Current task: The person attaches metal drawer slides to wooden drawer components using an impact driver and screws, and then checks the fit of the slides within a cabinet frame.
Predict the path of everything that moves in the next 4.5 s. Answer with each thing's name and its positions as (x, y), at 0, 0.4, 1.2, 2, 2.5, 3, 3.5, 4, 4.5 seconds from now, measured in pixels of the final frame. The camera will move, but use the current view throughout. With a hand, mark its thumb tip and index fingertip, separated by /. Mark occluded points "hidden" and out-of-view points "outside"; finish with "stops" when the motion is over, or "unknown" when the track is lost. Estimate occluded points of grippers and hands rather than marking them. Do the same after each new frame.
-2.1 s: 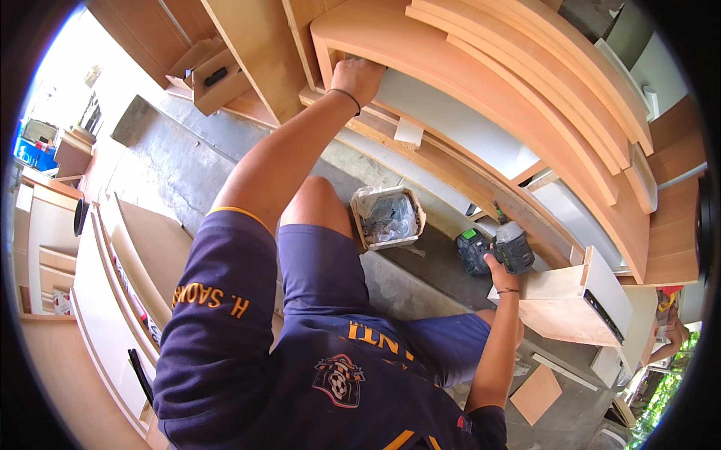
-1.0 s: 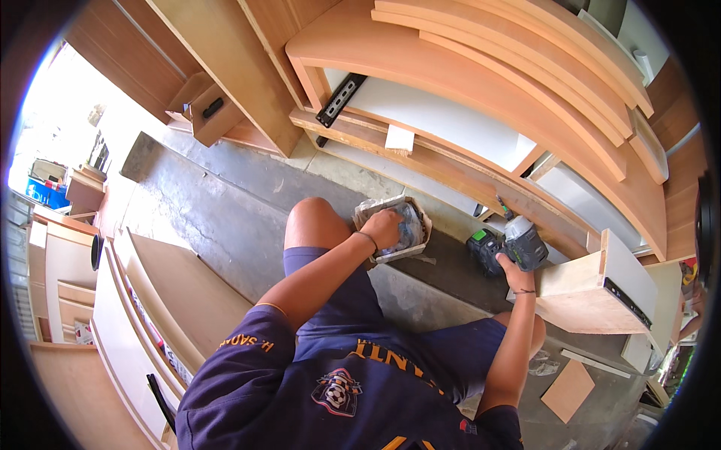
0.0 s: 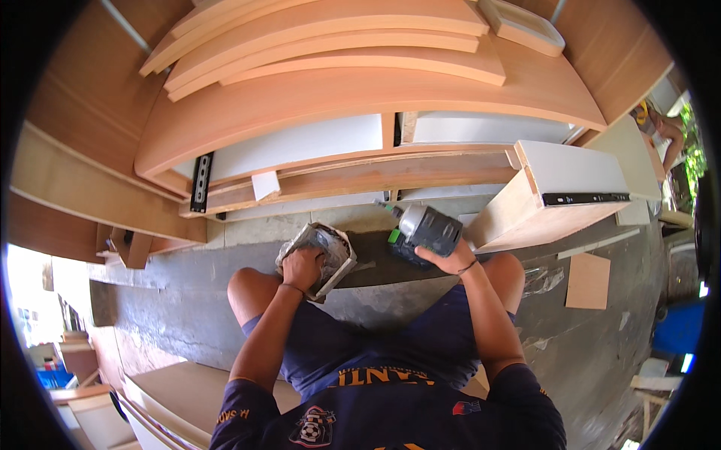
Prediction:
left hand: (322, 257)/(320, 256) (319, 260)/(317, 256) (320, 263)/(321, 258) (333, 283)/(330, 267) (330, 288)/(327, 266) (329, 295)/(326, 267) stops
right hand: (417, 252)/(417, 227) (412, 254)/(412, 229) (469, 237)/(466, 220) (392, 189)/(415, 136) (434, 134)/(461, 109) (452, 152)/(474, 115) (474, 156)/(485, 118) (476, 171)/(523, 152) (480, 174)/(519, 156)

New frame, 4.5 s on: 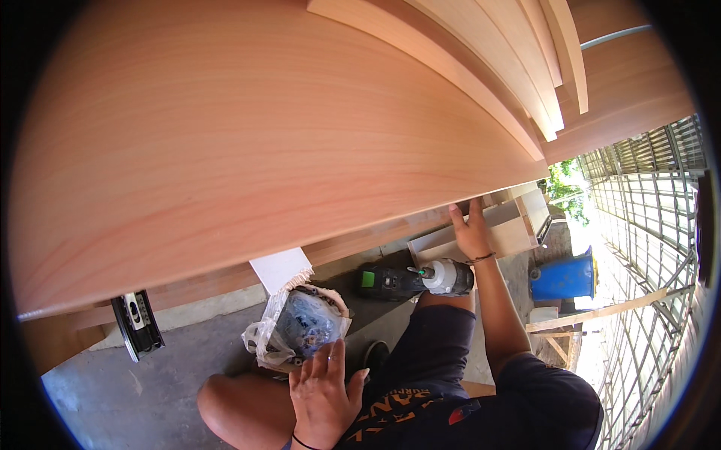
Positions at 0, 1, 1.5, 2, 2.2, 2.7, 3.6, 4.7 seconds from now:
left hand: (361, 373)/(337, 343) (372, 373)/(342, 343) (372, 373)/(342, 341) (358, 368)/(329, 341) (345, 359)/(320, 335) (290, 331)/(288, 318) (267, 325)/(258, 320) (280, 315)/(273, 309)
right hand: (450, 207)/(475, 189) (454, 195)/(471, 188) (450, 210)/(455, 187) (461, 214)/(466, 185) (463, 214)/(467, 185) (449, 228)/(448, 206) (408, 286)/(401, 272) (405, 292)/(402, 277)

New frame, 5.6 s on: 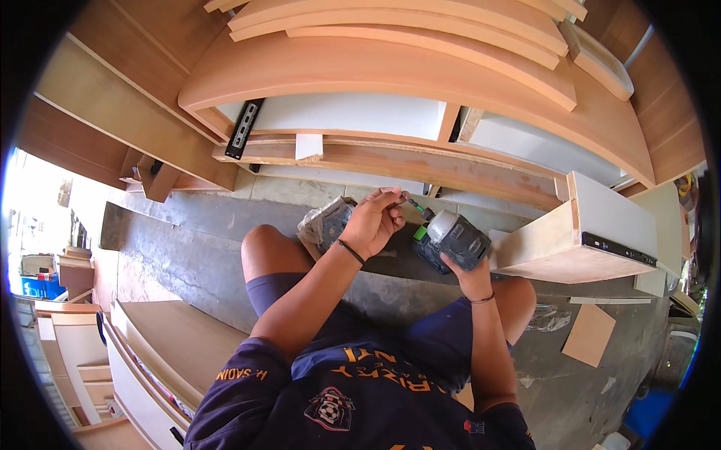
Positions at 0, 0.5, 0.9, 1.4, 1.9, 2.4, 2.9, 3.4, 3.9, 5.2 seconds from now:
black metal drawer slide: (244, 128) (244, 128) (244, 128) (244, 128) (247, 120) (249, 113) stops
small screw: (403, 196) (416, 200) (422, 199) (426, 197) (426, 200) (425, 200) (425, 201) (397, 190) stops
left hand: (395, 189)/(395, 192) (408, 190)/(408, 192) (410, 190)/(412, 197) (314, 180)/(310, 178) (244, 138)/(238, 151) (252, 123)/(244, 139) (239, 130)/(192, 126) (241, 117)/(183, 120) (245, 113)/(178, 124) (241, 116)/(177, 125)
right hand: (441, 257)/(452, 238) (446, 257)/(456, 241) (448, 253)/(461, 237) (450, 251)/(462, 237) (448, 253)/(457, 241) (448, 254)/(458, 240) (448, 256)/(462, 243) (331, 291)/(336, 273) (249, 147)/(261, 109) (249, 150)/(263, 112)

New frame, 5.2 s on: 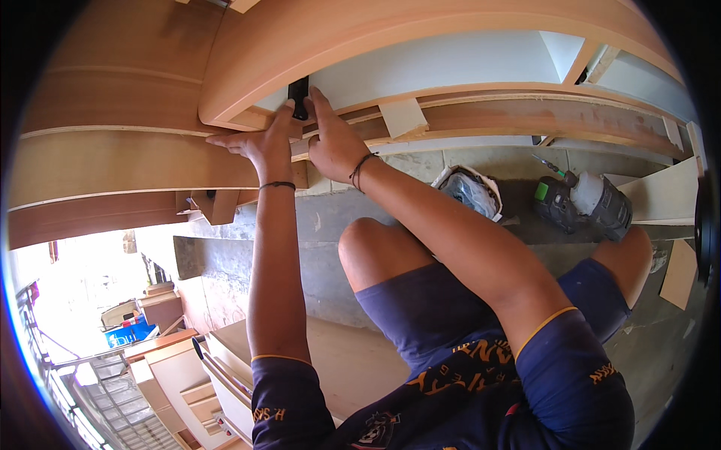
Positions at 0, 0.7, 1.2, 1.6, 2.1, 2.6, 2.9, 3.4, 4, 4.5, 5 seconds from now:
cordless impact driver: (587, 204) (587, 204) (587, 204) (587, 204) (587, 204) (587, 204) (587, 204) (587, 204) (588, 205) (584, 213) (444, 144)
small screw: (534, 155) (534, 155) (534, 155) (534, 155) (534, 155) (534, 155) (534, 155) (534, 155) (521, 152) (527, 149) (339, 82)
right hand: (318, 140)/(317, 90) (326, 141)/(320, 94) (325, 144)/(316, 100) (324, 145)/(315, 100) (327, 145)/(315, 101) (328, 146)/(315, 103) (328, 147)/(315, 103) (398, 209)/(383, 163) (585, 232)/(597, 215) (558, 225)/(565, 205) (414, 114)/(408, 114)

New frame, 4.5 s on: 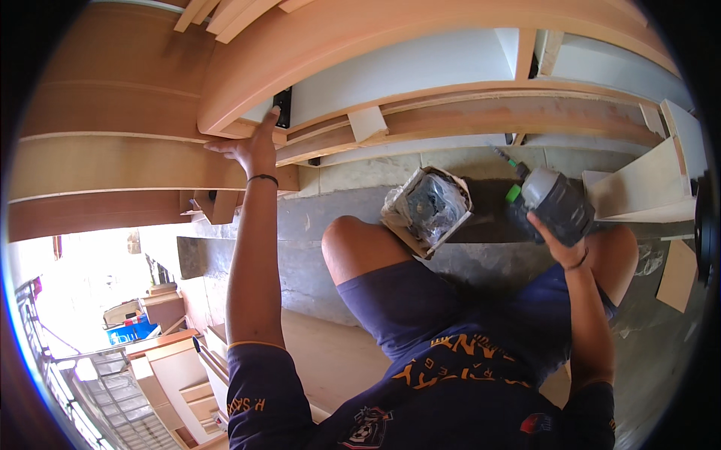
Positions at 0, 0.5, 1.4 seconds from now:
cordless impact driver: (552, 206) (390, 146) (338, 140)
small screw: (495, 147) (301, 99) hidden
right hand: (532, 221)/(538, 200) (364, 121)/(363, 121) (306, 109)/(311, 113)

